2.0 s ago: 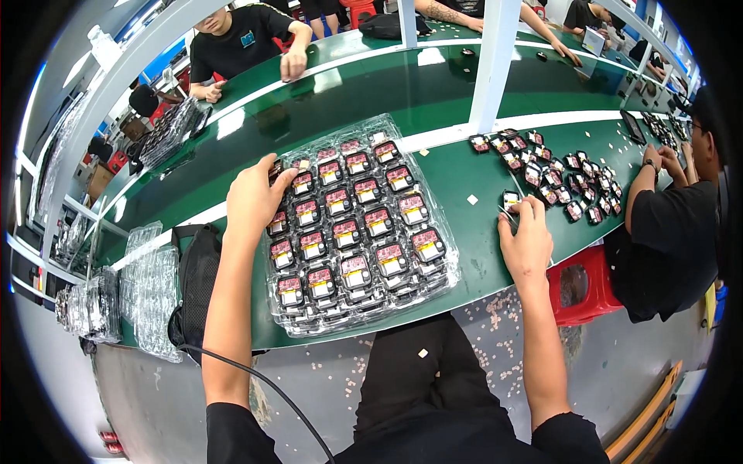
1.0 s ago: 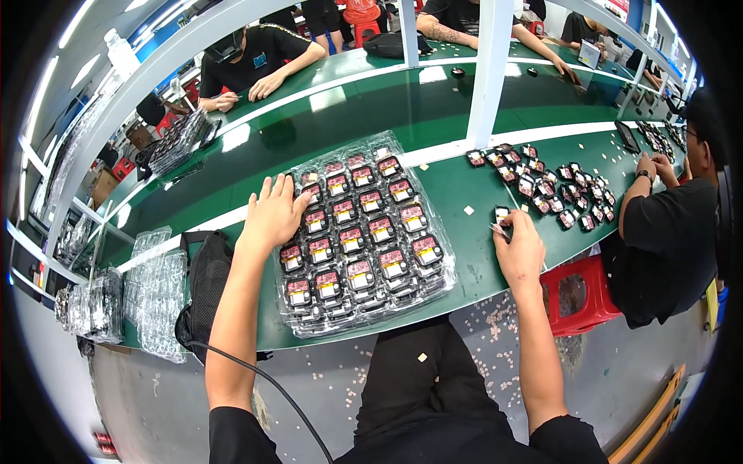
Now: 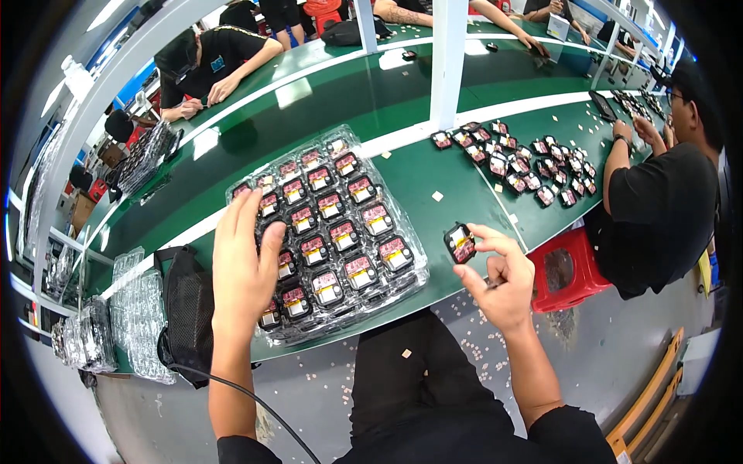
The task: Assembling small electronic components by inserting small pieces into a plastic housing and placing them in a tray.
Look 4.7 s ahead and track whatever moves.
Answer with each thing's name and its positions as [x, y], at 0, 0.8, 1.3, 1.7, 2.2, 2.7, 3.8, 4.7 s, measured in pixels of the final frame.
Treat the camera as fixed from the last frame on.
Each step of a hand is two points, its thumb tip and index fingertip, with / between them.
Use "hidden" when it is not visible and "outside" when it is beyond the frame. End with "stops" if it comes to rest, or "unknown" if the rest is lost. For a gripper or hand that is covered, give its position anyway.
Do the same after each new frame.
metal tweezers: [493, 282] [404, 348] [396, 347] [396, 348] [400, 342] [450, 229] [493, 198] [483, 305]
black housing with red circuit board: [460, 242] [377, 351] [383, 358] [381, 360] [370, 358] [248, 192] [263, 196] [263, 186]
black housing with red circuit board: hidden hidden hidden hidden hidden hidden [501, 197] [453, 288]
left hand: [286, 233]/[261, 198] [382, 369]/[361, 326] [391, 380]/[368, 334] [391, 382]/[369, 335] [384, 381]/[355, 337] [260, 194]/[244, 191] [273, 195]/[265, 187] [419, 382]/[399, 344]
right hand: [458, 271]/[478, 248] [406, 358]/[401, 327] [414, 355]/[411, 341] [408, 354]/[409, 342] [417, 340]/[417, 328] [453, 236]/[456, 229] [490, 204]/[496, 190] [449, 308]/[469, 286]

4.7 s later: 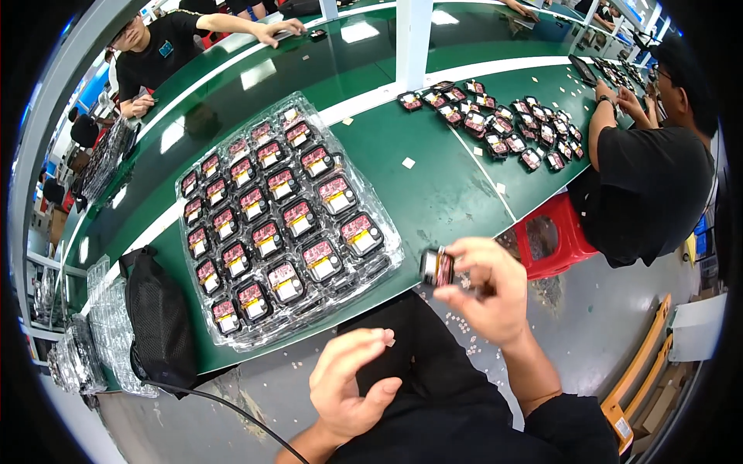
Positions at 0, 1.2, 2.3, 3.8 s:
metal tweezers: [474, 287] [380, 341] [381, 345] [436, 201]
black housing with red circuit board: [437, 268] [363, 356] [364, 360] [244, 154]
left hand: [405, 384]/[378, 340] [360, 380]/[349, 328] [373, 383]/[353, 332] [258, 150]/[242, 140]
right hand: [434, 291]/[456, 265] [404, 349]/[392, 337] [395, 348]/[392, 338] [439, 204]/[441, 195]

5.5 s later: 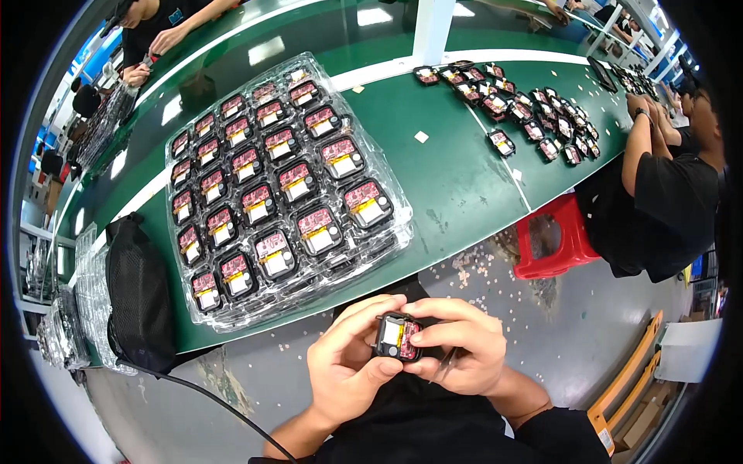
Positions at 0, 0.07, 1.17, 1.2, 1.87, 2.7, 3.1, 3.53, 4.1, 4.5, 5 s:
metal tweezers: [445, 362] [435, 360] [393, 331] [394, 330] [393, 327] [385, 334] [386, 331] [386, 329] [469, 221] [504, 165] [501, 164]
black housing with red circuit board: [398, 338] [390, 338] [365, 345] [367, 345] [365, 344] [367, 349] [369, 345] [366, 344] [342, 361] [252, 230] [256, 97]
left hand: [404, 365]/[378, 290] [399, 367]/[376, 295] [383, 374]/[354, 319] [384, 373]/[355, 319] [383, 370]/[350, 318] [381, 374]/[358, 322] [382, 371]/[359, 320] [376, 365]/[357, 315] [361, 395]/[321, 338] [285, 252]/[234, 217] [275, 98]/[256, 96]
right hand: [402, 368]/[416, 328] [395, 378]/[405, 333] [393, 336]/[396, 319] [393, 336]/[396, 319] [398, 332]/[400, 315] [393, 339]/[395, 327] [397, 336]/[396, 322] [396, 334]/[396, 321] [444, 267]/[446, 253] [499, 161]/[512, 155] [495, 164]/[509, 159]

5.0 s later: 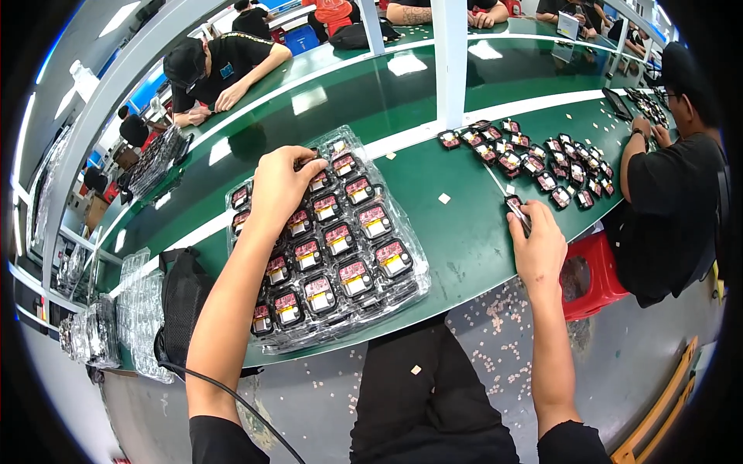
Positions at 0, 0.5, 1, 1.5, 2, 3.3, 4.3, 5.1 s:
metal tweezers: [520, 216] [523, 218] [488, 376] [450, 353] [418, 368] [421, 366] [558, 199] [556, 204]
black housing with red circuit board: [514, 206] [517, 207] [446, 352] [403, 374] [398, 371] [403, 372] [336, 275] [343, 154]
left hand: [323, 162]/[307, 159] [329, 175]/[318, 154] [425, 393]/[419, 327] [383, 379]/[407, 352] [402, 387]/[392, 350] [411, 389]/[396, 352] [353, 295]/[324, 269] [362, 158]/[344, 141]
right hand: [514, 216]/[528, 210] [514, 217]/[526, 208] [442, 373]/[470, 332] [435, 377]/[440, 332] [429, 377]/[431, 362] [431, 372]/[434, 361] [551, 203]/[567, 201] [546, 205]/[563, 206]

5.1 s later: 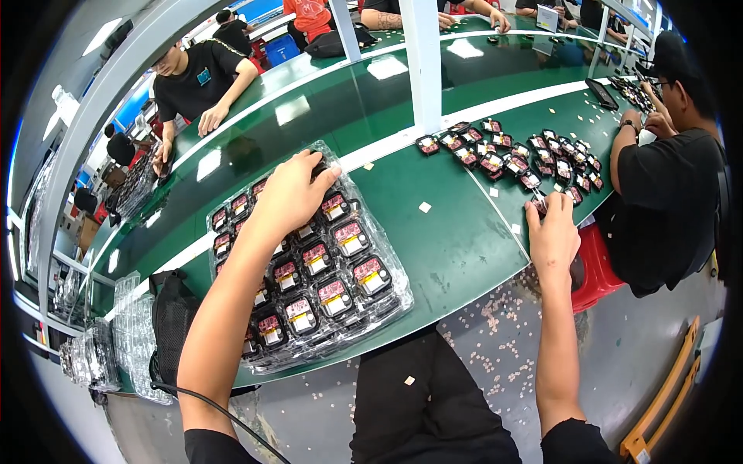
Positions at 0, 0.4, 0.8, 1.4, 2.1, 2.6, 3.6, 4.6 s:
metal tweezers: [542, 203] [545, 202] [540, 200] [547, 203] [508, 227] hidden hidden [451, 281]
black housing with red circuit board: [540, 208] [542, 207] [541, 205] [544, 206] [502, 221] [513, 217] [514, 219] hidden
clear plastic tray: [135, 339] [135, 339] [135, 339] [135, 339] [135, 339] [135, 339] [70, 348] [278, 240]
left hand: [336, 172]/[319, 155] [343, 183]/[317, 154] [341, 177]/[314, 149] [211, 289]/[210, 261] [217, 330]/[227, 302] [187, 416]/[182, 403] [104, 420]/[98, 410] [178, 407]/[153, 374]
right hand: [532, 205]/[549, 205] [533, 206]/[549, 205] [534, 204]/[550, 204] [538, 203]/[553, 203] [499, 226]/[509, 217] [510, 219]/[518, 206] [509, 220]/[518, 204] [394, 283]/[417, 224]

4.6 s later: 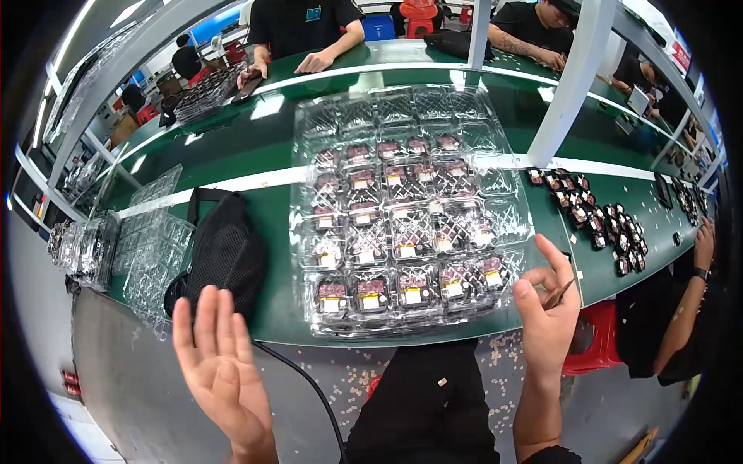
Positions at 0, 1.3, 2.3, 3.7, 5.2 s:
metal tweezers: [556, 295] [562, 326] [445, 373] [436, 372] [437, 374]
black housing with red circuit board: hidden [541, 308] [424, 377] hidden [423, 381]
clear plastic tray: [409, 203] [406, 233] stops
left hand: [217, 356]/[184, 301] [437, 390]/[438, 370] [432, 404]/[417, 361] unknown
right hand: [514, 283]/[539, 239] [524, 332]/[551, 293] [449, 386]/[451, 365] [445, 383]/[451, 369] [447, 384]/[452, 372]

